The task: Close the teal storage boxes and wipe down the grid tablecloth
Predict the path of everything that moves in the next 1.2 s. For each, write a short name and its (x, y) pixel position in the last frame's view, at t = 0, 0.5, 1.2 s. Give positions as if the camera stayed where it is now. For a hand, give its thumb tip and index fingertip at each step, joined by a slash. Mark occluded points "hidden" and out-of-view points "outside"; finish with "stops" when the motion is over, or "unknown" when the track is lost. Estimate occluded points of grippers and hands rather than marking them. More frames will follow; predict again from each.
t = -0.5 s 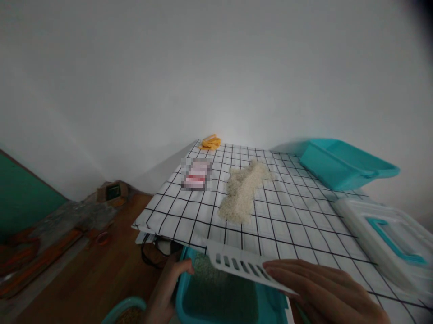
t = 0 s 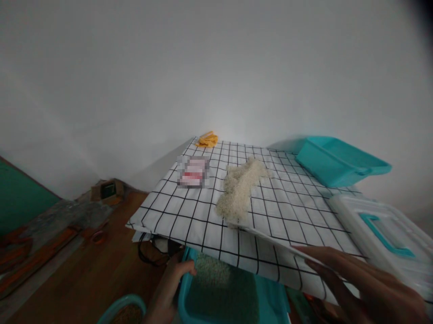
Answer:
white slotted plastic divider: (277, 243) (286, 239) (249, 213)
right hand: (319, 276)/(298, 255) (318, 258)/(298, 246) (269, 220)/(259, 218)

